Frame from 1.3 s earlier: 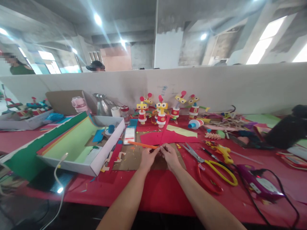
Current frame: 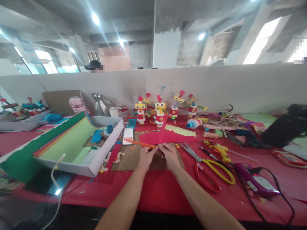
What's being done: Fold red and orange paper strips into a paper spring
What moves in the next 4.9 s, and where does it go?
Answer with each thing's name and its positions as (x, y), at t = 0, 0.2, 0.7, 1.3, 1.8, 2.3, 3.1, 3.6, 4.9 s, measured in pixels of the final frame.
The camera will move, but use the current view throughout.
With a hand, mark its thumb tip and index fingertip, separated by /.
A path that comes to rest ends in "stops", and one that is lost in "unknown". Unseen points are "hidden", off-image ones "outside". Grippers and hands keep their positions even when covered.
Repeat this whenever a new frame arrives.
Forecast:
red paper strip: (163, 129) (163, 129) (163, 130) (162, 130) (162, 130) (161, 131) (173, 129) (164, 129) (166, 130)
orange paper strip: (141, 144) (142, 144) (141, 144) (141, 143) (141, 143) (141, 143) (151, 136) (143, 142) (142, 141)
right hand: (160, 144)/(159, 149) (159, 145)/(160, 150) (159, 145)/(160, 151) (159, 145)/(159, 150) (159, 145)/(159, 150) (159, 145)/(159, 149) (165, 142)/(165, 147) (159, 145)/(160, 149) (158, 146)/(160, 150)

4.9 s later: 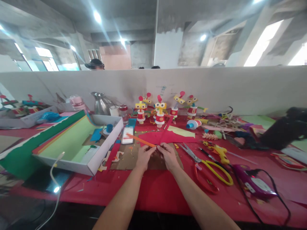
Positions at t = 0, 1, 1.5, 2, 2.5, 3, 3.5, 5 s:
red paper strip: (166, 130) (162, 129) (163, 130) (164, 130) (164, 129) (163, 130) (163, 131) (149, 128)
orange paper strip: (141, 141) (141, 142) (141, 142) (141, 141) (141, 140) (142, 141) (143, 141) (170, 146)

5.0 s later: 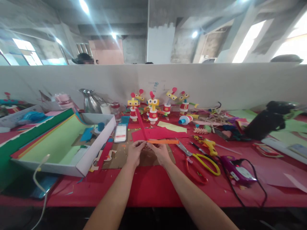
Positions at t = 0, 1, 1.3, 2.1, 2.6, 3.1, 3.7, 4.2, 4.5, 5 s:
red paper strip: (141, 125) (138, 127) (138, 129) (138, 129) (135, 130) (132, 134) (132, 138) (132, 138) (132, 140) (132, 142)
orange paper strip: (163, 142) (163, 138) (163, 138) (163, 136) (161, 134) (158, 133) (156, 130) (155, 132) (155, 130) (152, 131)

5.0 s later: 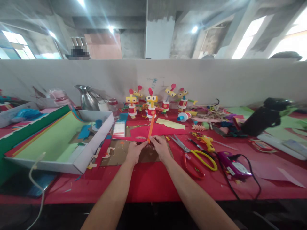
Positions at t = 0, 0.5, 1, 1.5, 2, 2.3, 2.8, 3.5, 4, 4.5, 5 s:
red paper strip: (130, 139) (129, 139) (130, 137) (130, 137) (129, 139) (130, 137) (161, 145) (158, 136) (160, 136) (159, 130) (152, 124)
orange paper strip: (151, 128) (149, 125) (150, 126) (150, 125) (150, 126) (151, 126) (148, 125) (141, 126) (136, 128) (132, 131) (132, 134)
left hand: (148, 141)/(147, 139) (147, 141)/(144, 139) (148, 142)/(146, 140) (148, 141)/(147, 140) (146, 141)/(146, 142) (147, 142)/(146, 140) (147, 142)/(144, 140) (146, 140)/(143, 138) (147, 141)/(146, 142) (146, 140)/(144, 143) (145, 139)/(141, 143)
right hand: (151, 137)/(149, 140) (148, 140)/(147, 142) (148, 139)/(148, 142) (149, 139)/(148, 141) (148, 140)/(148, 142) (148, 140)/(148, 141) (147, 142)/(147, 141) (147, 141)/(145, 141) (148, 141)/(147, 143) (146, 141)/(146, 139) (145, 142)/(146, 143)

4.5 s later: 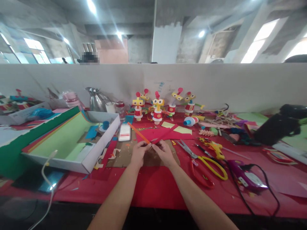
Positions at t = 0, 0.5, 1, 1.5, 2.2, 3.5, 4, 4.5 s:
red paper strip: (166, 134) (159, 128) (158, 128) (153, 129) (153, 128) (158, 128) (159, 128) (156, 127)
orange paper strip: (139, 134) (139, 137) (137, 139) stops

